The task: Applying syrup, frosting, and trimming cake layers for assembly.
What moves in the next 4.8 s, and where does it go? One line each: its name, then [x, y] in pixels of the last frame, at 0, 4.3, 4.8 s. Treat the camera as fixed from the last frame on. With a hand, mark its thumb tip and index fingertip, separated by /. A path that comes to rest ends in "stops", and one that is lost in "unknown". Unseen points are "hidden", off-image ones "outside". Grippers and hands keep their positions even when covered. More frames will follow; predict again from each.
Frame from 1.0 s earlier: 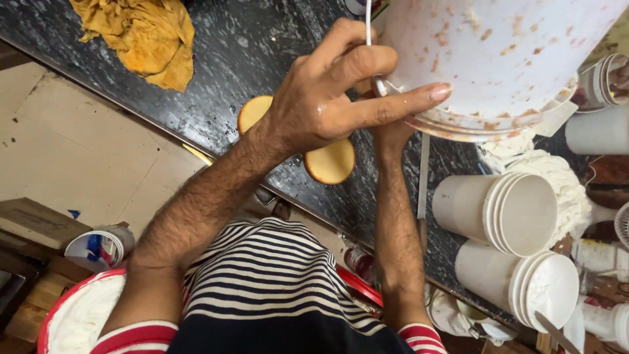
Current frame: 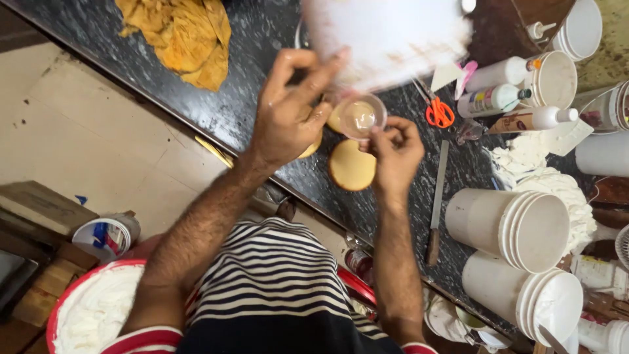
stained white bucket with handle: [385, 41] outside outside
right hand: [375, 126]/[383, 121] [144, 321]/[146, 313] [167, 307]/[167, 301]

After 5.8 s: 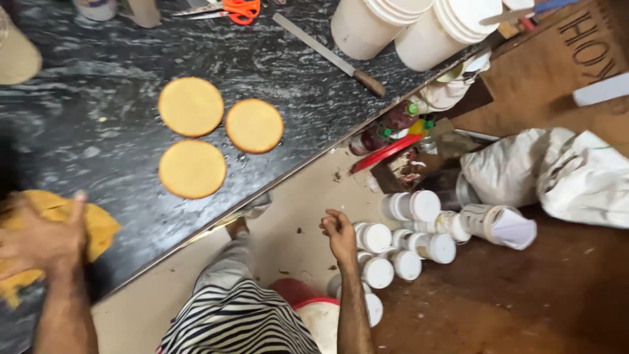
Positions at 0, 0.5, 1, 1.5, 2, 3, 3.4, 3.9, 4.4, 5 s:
yellow cloth: [59, 231] [29, 223] [246, 193] [224, 127] [41, 341] outside [85, 348] [186, 217] [323, 158] [335, 133]
long knife with wooden handle: [329, 55] [336, 72] [302, 100] [290, 172] [339, 135] [220, 129] [169, 224] [326, 78] [322, 53] [322, 53]
left hand: [81, 198]/[11, 199] [27, 204]/[24, 210] [238, 177]/[250, 167] [232, 100]/[212, 97] outside outside outside [153, 214]/[163, 195] [375, 182]/[362, 130] [299, 110]/[332, 123]
right hand: [327, 220]/[328, 213] [362, 92]/[378, 79] [345, 123]/[340, 136] [378, 183]/[376, 182] [348, 167]/[346, 172] [255, 180]/[243, 161] [238, 239]/[214, 227] [344, 119]/[342, 104] [318, 186]/[323, 163] [335, 139]/[338, 116]

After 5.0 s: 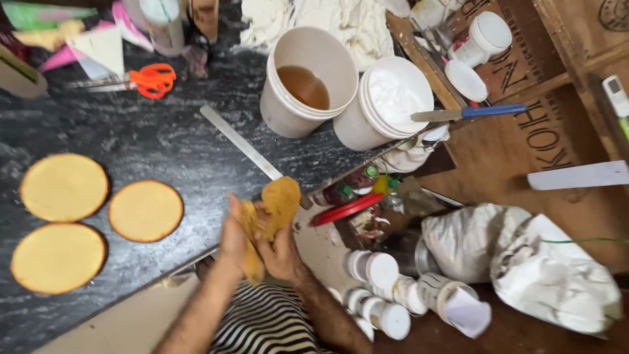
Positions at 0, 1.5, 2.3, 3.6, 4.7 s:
yellow cloth: [269, 216] [276, 157] stops
icing spatula with blue handle: [467, 113] [486, 114] [404, 182] [401, 198] [403, 215]
white stacked frosting bucket: [385, 103] [405, 103] [415, 117] [411, 113] [418, 106]
left hand: [228, 199]/[266, 206] [383, 89]/[352, 104] [397, 117]/[369, 112] [388, 130]/[362, 129] [383, 123]/[359, 131]
right hand: [261, 231]/[265, 208] [492, 137]/[480, 124] [416, 180]/[411, 175] [408, 222]/[402, 210] [419, 247]/[405, 234]

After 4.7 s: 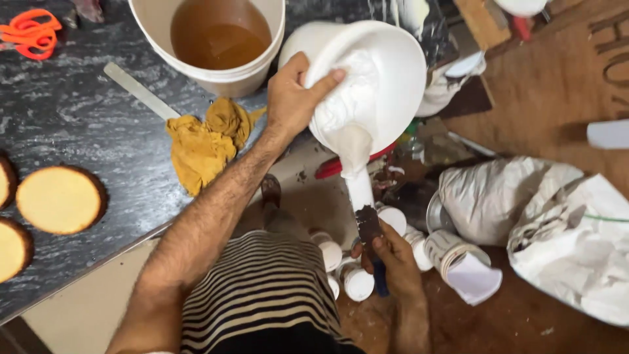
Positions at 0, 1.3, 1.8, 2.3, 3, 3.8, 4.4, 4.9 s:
icing spatula with blue handle: [362, 202] [198, 166] [181, 152] [184, 124] [187, 112] [147, 128] [167, 121] [45, 181]
white stacked frosting bucket: [356, 81] [327, 62] stops
round sponge cake layer: [59, 200] [80, 126] [111, 131] stops
round sponge cake layer: [10, 250] [10, 250] outside outside outside [1, 194] stops
left hand: [345, 81]/[314, 89] [130, 115]/[90, 123] [77, 168]/[38, 167] [32, 176]/outside [39, 164]/[4, 171] [32, 234]/outside [50, 227]/outside [41, 226]/outside
right hand: [376, 240]/[367, 219] [214, 208]/[213, 177] [212, 192]/[198, 170] [208, 163]/[192, 141] [209, 153]/[196, 132] [186, 162]/[168, 140] [201, 157]/[187, 133] [113, 208]/[86, 192]

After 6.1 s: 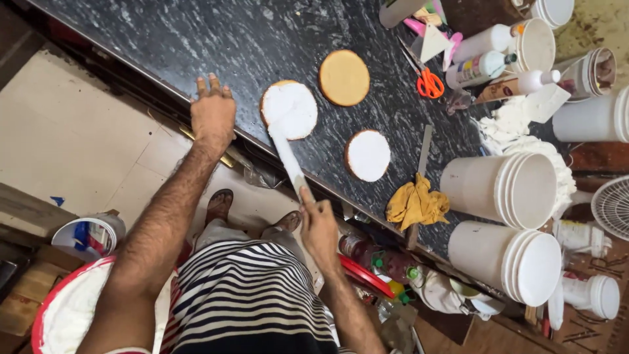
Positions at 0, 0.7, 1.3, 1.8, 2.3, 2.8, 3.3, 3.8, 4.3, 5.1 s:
icing spatula with blue handle: [292, 169] [319, 129] [323, 139] [314, 137] [451, 214] [526, 298] [512, 315] outside outside outside
white stacked frosting bucket: [507, 262] [507, 262] [507, 262] [507, 262] [507, 262] [507, 262] [516, 270] [527, 272] [546, 294] [559, 274]
left hand: [224, 129]/[223, 85] [225, 130]/[222, 84] [220, 123]/[222, 86] [224, 131]/[223, 86] [212, 135]/[205, 99] [473, 276]/[462, 257] [509, 254]/[477, 236] [508, 251]/[482, 243] [510, 297]/[495, 274] [514, 254]/[490, 243]
right hand: [303, 206]/[304, 188] [317, 166]/[319, 146] [321, 179]/[324, 160] [310, 183]/[314, 163] [423, 252]/[434, 235] [494, 326]/[518, 315] [513, 335]/[501, 325] outside outside outside

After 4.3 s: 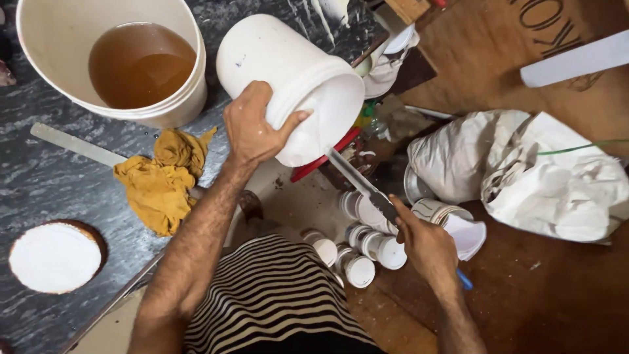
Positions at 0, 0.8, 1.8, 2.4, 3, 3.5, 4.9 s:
icing spatula with blue handle: [374, 195] [367, 193] [15, 259] [43, 294] outside [20, 274] [157, 238]
white stacked frosting bucket: [293, 88] [301, 20] [280, 66] stops
left hand: [307, 108]/[270, 106] [273, 40]/[257, 53] [3, 338]/outside [1, 327]/outside [7, 328]/outside [2, 327]/outside [0, 325]/outside
right hand: [396, 222]/[393, 197] [372, 254]/[364, 226] [81, 275]/[51, 263] [103, 294]/[67, 291] [65, 276]/[32, 270] [92, 282]/[59, 277] [198, 258]/[183, 244]

